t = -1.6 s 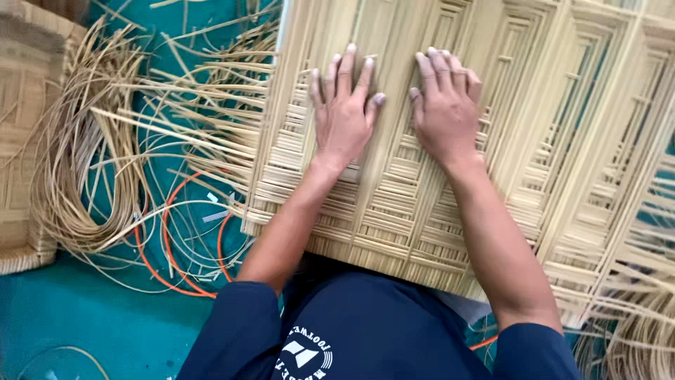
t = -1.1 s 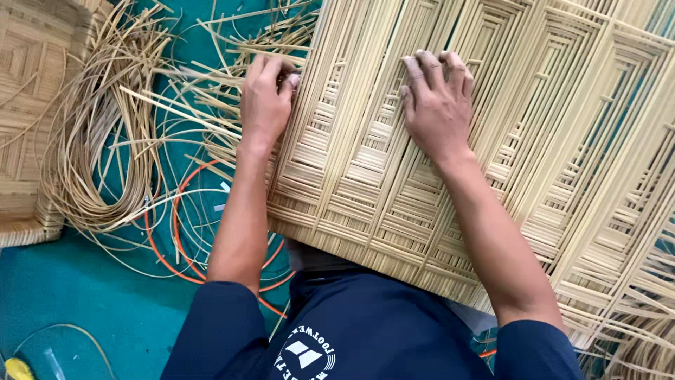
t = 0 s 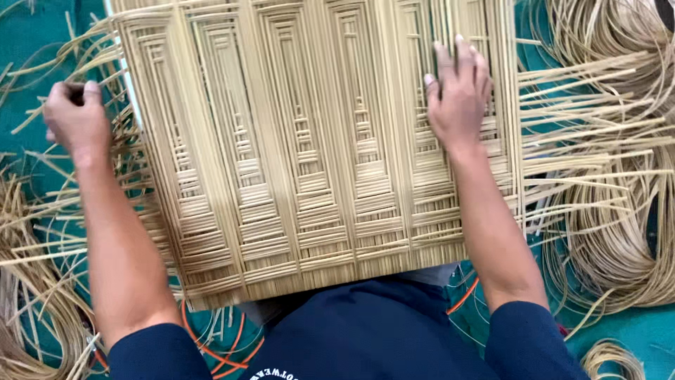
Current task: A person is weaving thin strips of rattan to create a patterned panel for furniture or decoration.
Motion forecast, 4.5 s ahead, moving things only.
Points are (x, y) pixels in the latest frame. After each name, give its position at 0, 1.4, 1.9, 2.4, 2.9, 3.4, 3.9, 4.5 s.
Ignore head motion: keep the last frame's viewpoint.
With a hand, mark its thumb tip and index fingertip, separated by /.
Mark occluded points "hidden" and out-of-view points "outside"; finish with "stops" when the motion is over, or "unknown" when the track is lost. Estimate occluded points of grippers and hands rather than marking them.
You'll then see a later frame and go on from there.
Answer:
thin rattan strip: (285, 69) (330, 28) (330, 28) hidden hidden hidden hidden hidden
thin rattan strip: hidden hidden hidden hidden hidden hidden (356, 84) (288, 100)
left hand: (91, 83)/(90, 93) (232, 75)/(222, 43) (234, 71)/(220, 39) (242, 128)/(234, 103) (253, 150)/(242, 121) (256, 128)/(240, 104) (242, 120)/(231, 94) (130, 142)/(124, 134)
right hand: (430, 73)/(438, 41) (536, 15)/(543, 11) (546, 13)/(549, 20) (570, 48)/(599, 37) (415, 116)/(416, 88) (420, 105)/(421, 84) (452, 81)/(456, 57) (214, 126)/(202, 118)

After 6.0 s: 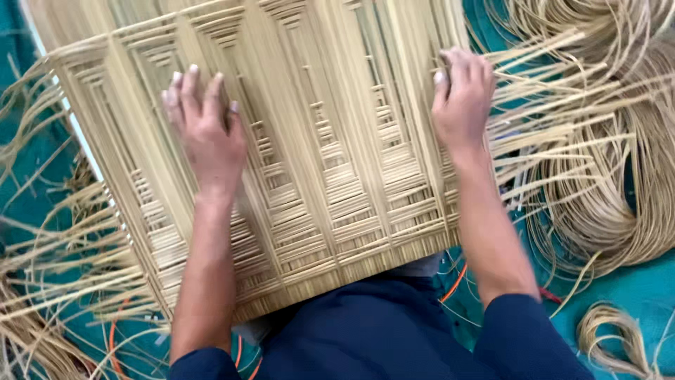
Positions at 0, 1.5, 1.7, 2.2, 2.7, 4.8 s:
thin rattan strip: (308, 70) (303, 73) (301, 69) (295, 61) (282, 52) hidden
left hand: (230, 103)/(218, 75) (381, 91)/(374, 89) (379, 96)/(371, 89) (76, 145)/(65, 129) (68, 116)/(66, 124) (92, 181)/(91, 186)
right hand: (441, 73)/(442, 52) (476, 36)/(475, 42) unknown

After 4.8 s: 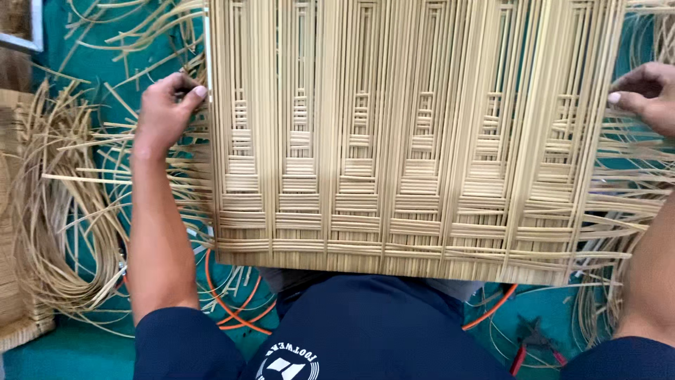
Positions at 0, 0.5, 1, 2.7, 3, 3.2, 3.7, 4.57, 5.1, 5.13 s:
thin rattan strip: (406, 95) (398, 88) (405, 91) (403, 28) (385, 26) (385, 24) hidden hidden hidden hidden
left hand: (203, 90)/(201, 94) (203, 104)/(205, 98) (199, 96)/(200, 91) (184, 17)/(185, 22) (176, 17)/(179, 28) (174, 15)/(175, 25) (175, 37)/(162, 38) (195, 111)/(196, 107) (200, 97)/(199, 94) (202, 96)/(198, 90)

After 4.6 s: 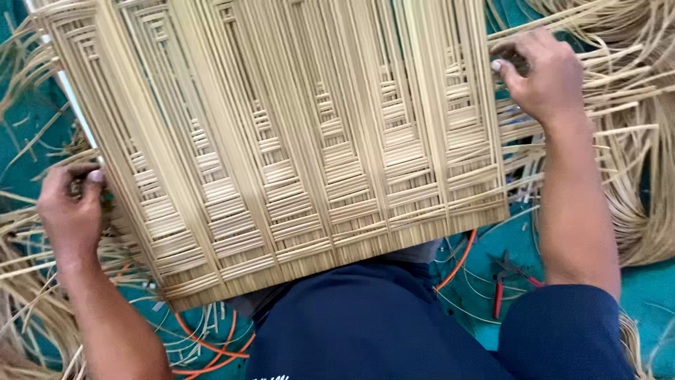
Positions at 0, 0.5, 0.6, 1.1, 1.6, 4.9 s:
thin rattan strip: (295, 95) (287, 89) (290, 88) (291, 90) (299, 87) (285, 25)
left hand: (95, 175)/(94, 171) (89, 161)/(87, 159) (89, 161)/(81, 156) (372, 95)/(376, 84) (376, 74)/(384, 69) (50, 67)/(63, 76)
right hand: (496, 62)/(498, 49) (401, 103)/(392, 86) (392, 108)/(384, 87) (387, 113)/(384, 87) (434, 89)/(426, 60) outside

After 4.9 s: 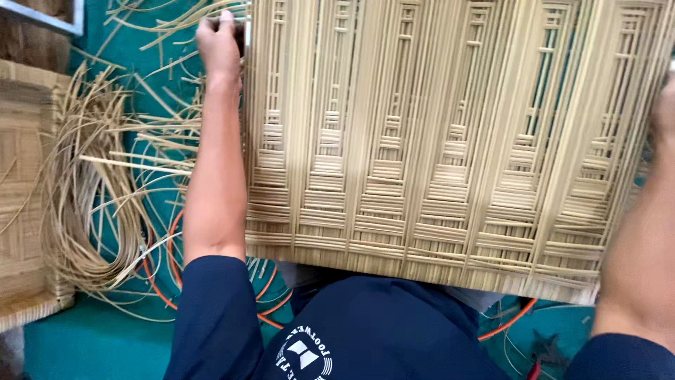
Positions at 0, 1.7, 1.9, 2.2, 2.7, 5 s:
thin rattan strip: (438, 40) (416, 38) hidden hidden hidden hidden
left hand: (225, 9)/(229, 19) (207, 10)/(208, 20) (210, 32)/(207, 38) (208, 86)/(208, 86) (216, 99)/(209, 93) (231, 127)/(235, 122)

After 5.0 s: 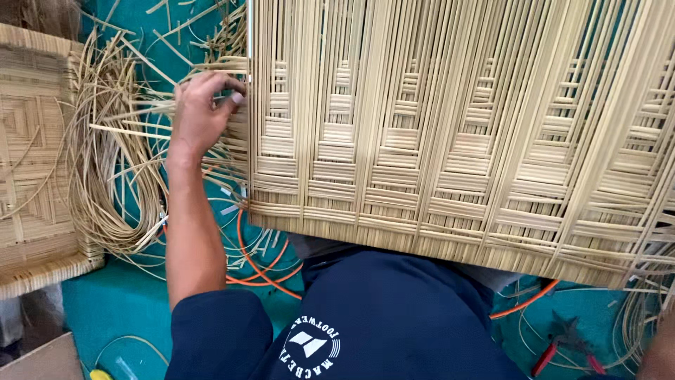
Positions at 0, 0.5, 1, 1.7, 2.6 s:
thin rattan strip: (454, 74) (456, 75) (451, 81) (441, 85) (446, 84)
left hand: (239, 97)/(243, 92) (246, 102)/(243, 96) (237, 71)/(227, 70) (237, 30)/(242, 50) (234, 31)/(233, 42)

